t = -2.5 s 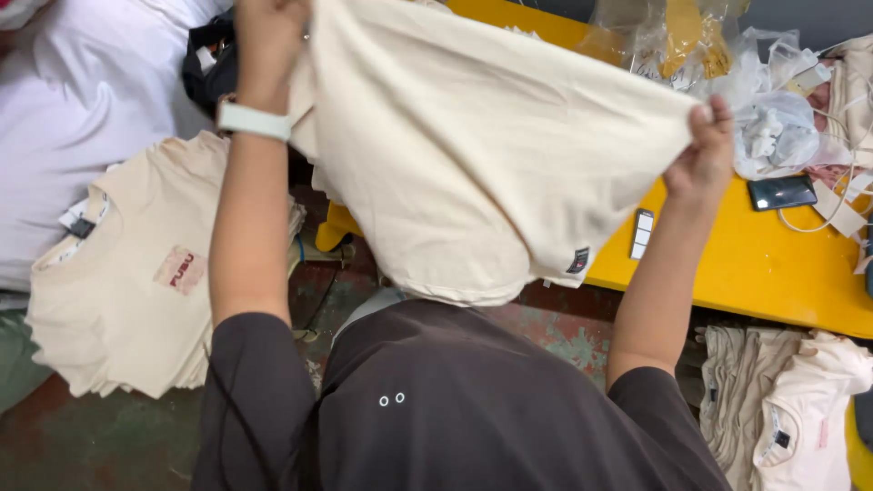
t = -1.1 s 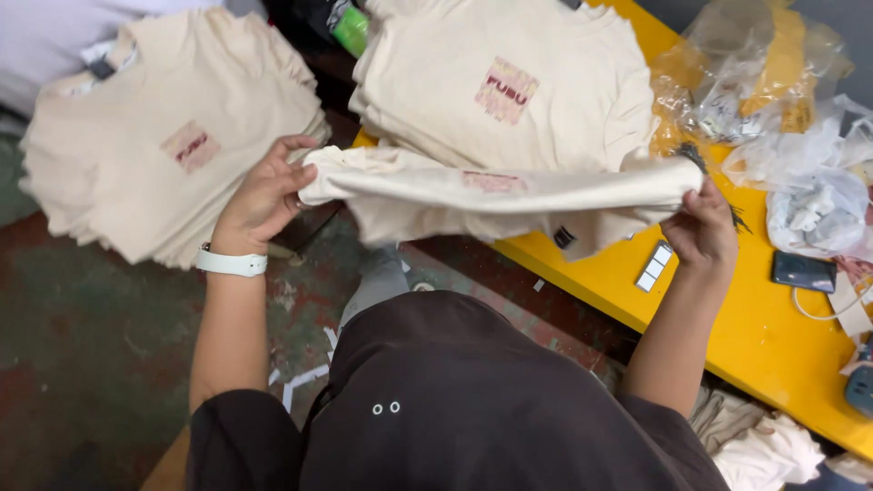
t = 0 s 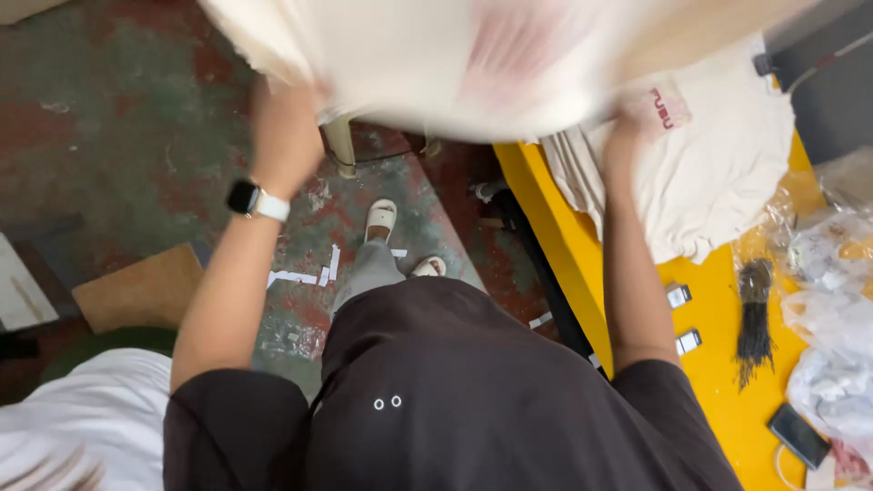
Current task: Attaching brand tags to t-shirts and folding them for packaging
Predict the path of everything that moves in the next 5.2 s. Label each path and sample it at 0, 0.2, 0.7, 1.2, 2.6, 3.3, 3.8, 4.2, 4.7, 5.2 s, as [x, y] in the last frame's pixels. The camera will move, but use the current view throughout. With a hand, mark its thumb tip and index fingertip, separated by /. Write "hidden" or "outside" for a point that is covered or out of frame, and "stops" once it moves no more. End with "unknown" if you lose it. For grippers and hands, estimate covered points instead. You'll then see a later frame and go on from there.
cream FUBU t-shirt: [471, 61] [414, 237] [390, 127] outside outside stops
small barcode tag: hidden hidden hidden hidden [669, 299] [668, 301] [691, 300] [691, 296] [717, 323] [751, 265]
long black and white hang tag: [686, 342] [686, 342] [686, 342] [686, 342] [686, 342] [686, 342] [686, 342] [690, 346] [717, 324] [759, 267]
left hand: [305, 101]/[325, 94] [277, 211]/[291, 210] [190, 147]/[187, 119] outside [606, 96]/[606, 93] [689, 281]/[686, 280] [696, 296]/[707, 289] [701, 291]/[702, 288] [728, 316]/[728, 314] [761, 256]/[763, 253]
right hand: [625, 118]/[631, 106] [527, 200]/[520, 193] [577, 89]/[568, 60] outside [660, 313]/[677, 320] [678, 300]/[687, 301] [702, 305]/[709, 303] [691, 344]/[709, 337] [731, 327]/[738, 325] [762, 314]/[764, 314]

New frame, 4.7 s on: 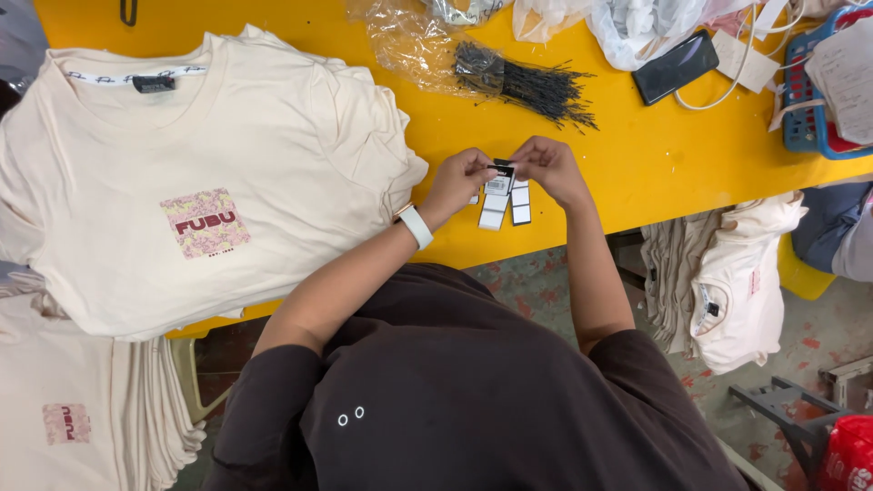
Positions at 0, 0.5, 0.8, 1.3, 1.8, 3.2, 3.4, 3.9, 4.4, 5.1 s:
small barcode tag: [499, 179] [435, 155] [433, 170] [425, 177] [416, 183] hidden hidden hidden [176, 146] [199, 150]
long black and white hang tag: [495, 199] [433, 173] [430, 175] [421, 184] [410, 194] hidden hidden hidden [180, 175] [200, 172]
thin black tag string: hidden hidden hidden hidden [531, 124] [181, 202] [184, 182] [189, 140] [177, 90] [207, 130]
left hand: [495, 171]/[494, 167] [427, 146]/[424, 139] [427, 164]/[428, 161] [468, 135]/[473, 137] [408, 179]/[409, 178] [170, 206]/[172, 203] [159, 193]/[165, 187] [175, 172]/[185, 180] [165, 134]/[155, 121] [171, 91]/[170, 90]
right hand: [509, 167]/[510, 157] [527, 62]/[528, 60] [569, 38]/[568, 36] [529, 82]/[530, 80] [515, 126]/[523, 119] [184, 198]/[187, 205] [199, 179]/[199, 177] [212, 129]/[206, 133] [199, 81]/[177, 66] [196, 99]/[185, 71]

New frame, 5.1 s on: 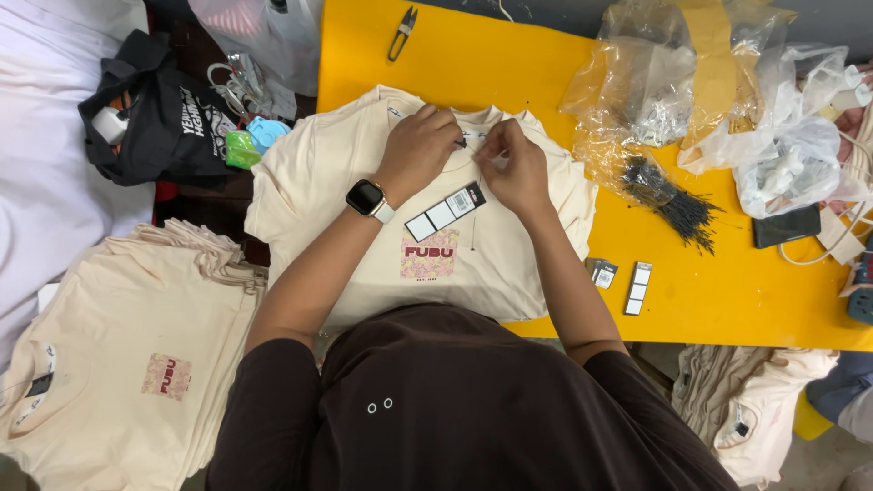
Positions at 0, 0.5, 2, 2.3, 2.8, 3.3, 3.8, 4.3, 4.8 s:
cream FUBU t-shirt: [426, 215] [426, 215] [426, 215] [426, 215] [426, 215] [426, 215] [429, 224] [459, 257] [352, 404]
small barcode tag: [464, 199] [473, 185] [453, 180] [457, 180] [453, 199] [469, 170] stops
long black and white hang tag: [445, 211] [467, 191] [448, 204] [449, 203] [449, 212] [456, 200] stops
thin black tag string: [473, 184] [486, 181] [436, 148] [440, 150] [427, 152] hidden hidden hidden hidden
left hand: [454, 143]/[454, 143] [480, 219]/[496, 216] [431, 151]/[430, 147] [435, 153]/[434, 151] [429, 150]/[424, 152] [245, 263]/[243, 261] [294, 238]/[286, 241] [250, 305]/[216, 315] outside
right hand: [479, 159]/[491, 140] [458, 153]/[469, 126] [445, 140]/[433, 147] [432, 140]/[425, 139] [438, 155]/[414, 141] [552, 283]/[563, 288] [570, 272]/[578, 285] [646, 268]/[679, 235] [575, 252]/[591, 232]

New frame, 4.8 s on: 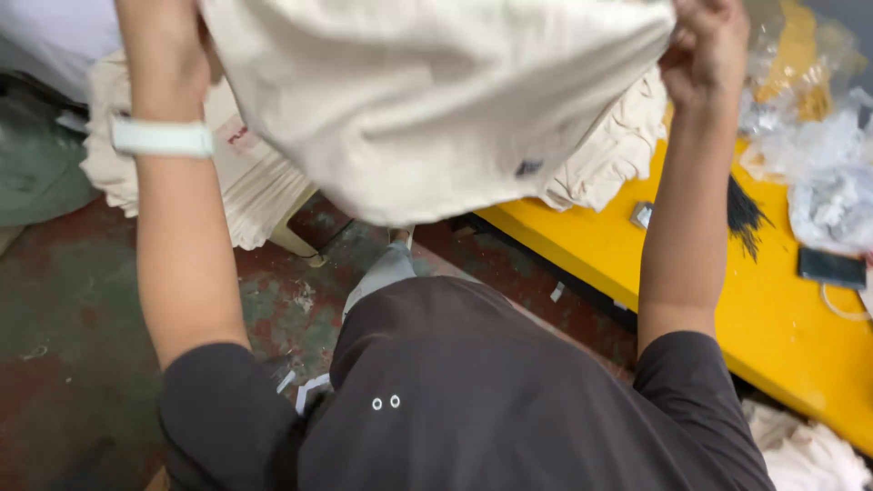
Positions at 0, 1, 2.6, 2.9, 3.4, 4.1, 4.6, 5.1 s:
cream FUBU t-shirt: [436, 95] [232, 135] outside [164, 78] [239, 137] [228, 120] [239, 132] [247, 139]
left hand: [151, 3]/outside outside outside [76, 214]/[72, 213] [184, 135]/[174, 109] [243, 193]/[230, 167] [220, 68]/[216, 56] [237, 79]/[240, 85]
right hand: [680, 7]/outside outside outside [330, 40]/[319, 29] [251, 96]/[228, 76] [298, 134]/[275, 116] [403, 191]/[407, 188] [405, 212]/[413, 214]

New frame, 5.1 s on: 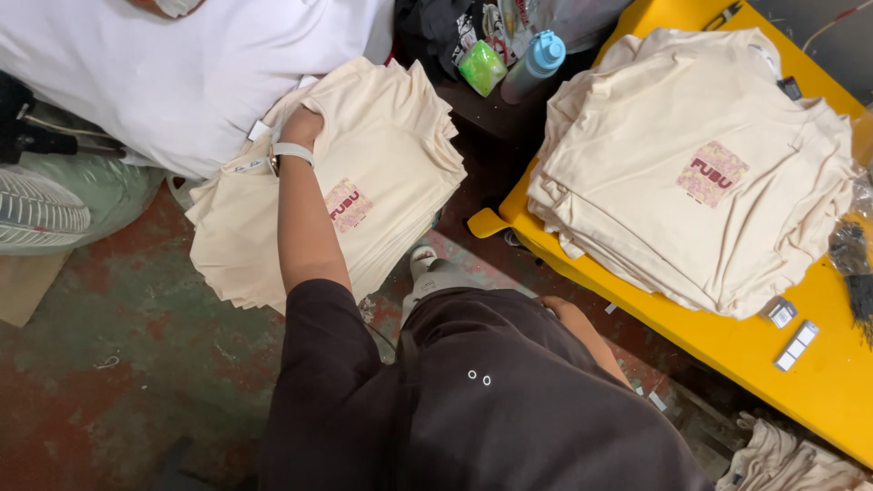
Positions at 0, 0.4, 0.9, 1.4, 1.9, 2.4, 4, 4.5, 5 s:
cream FUBU t-shirt: [327, 184] [332, 190] [329, 189] [339, 197] [323, 196] [315, 190] [304, 179] stops
cream FUBU t-shirt: [698, 166] [698, 166] [698, 166] [698, 166] [698, 166] [698, 166] [809, 158] outside outside
long black and white hang tag: [293, 150] [293, 150] [267, 137] [290, 139] stops
left hand: [321, 123]/[321, 127] [338, 131]/[339, 140] [287, 171]/[288, 169] [351, 152]/[312, 124] [370, 138]/[354, 119] [451, 113]/[441, 99] [646, 91]/[629, 99] unknown
right hand: [531, 312]/[530, 303] [522, 312]/[521, 300] [473, 249]/[470, 242] [438, 110]/[430, 108] [437, 212]/[424, 195] [543, 322]/[540, 311] outside outside outside

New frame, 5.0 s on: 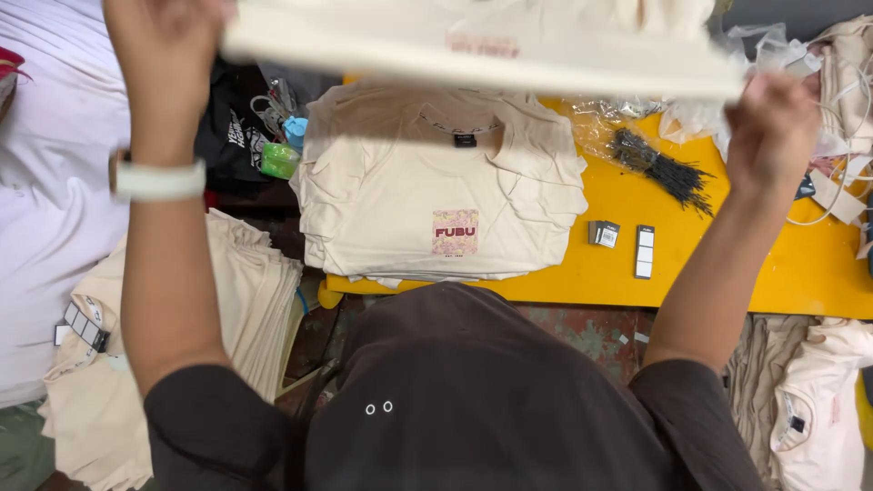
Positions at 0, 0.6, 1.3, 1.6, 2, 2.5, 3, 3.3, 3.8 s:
cream FUBU t-shirt: [477, 44] [441, 200] [426, 195] stops
small barcode tag: [606, 235] [602, 237] [597, 239] [596, 241] [593, 236] [592, 248] [593, 215] [584, 216] [570, 191]
long black and white hang tag: [644, 252] [644, 252] [644, 252] [644, 252] [644, 252] [652, 255] [604, 217] [597, 212] [589, 196]
thin black tag string: hidden hidden hidden hidden hidden hidden [698, 211] [702, 205] [774, 155]
left hand: [228, 6]/outside [401, 173]/[409, 164] [509, 159]/[521, 146] [577, 217]/[589, 215] [603, 227]/[600, 221] [604, 238]/[600, 229] [612, 203]/[623, 181] [603, 199]/[615, 182] [592, 180]/[600, 163]
right hand: [743, 93]/[761, 112] [587, 208]/[601, 198] [604, 244]/[611, 234] [606, 233]/[614, 224] [652, 220]/[658, 204] [665, 232]/[668, 226] [716, 192]/[721, 201] [721, 190]/[726, 199] [789, 146]/[791, 144]

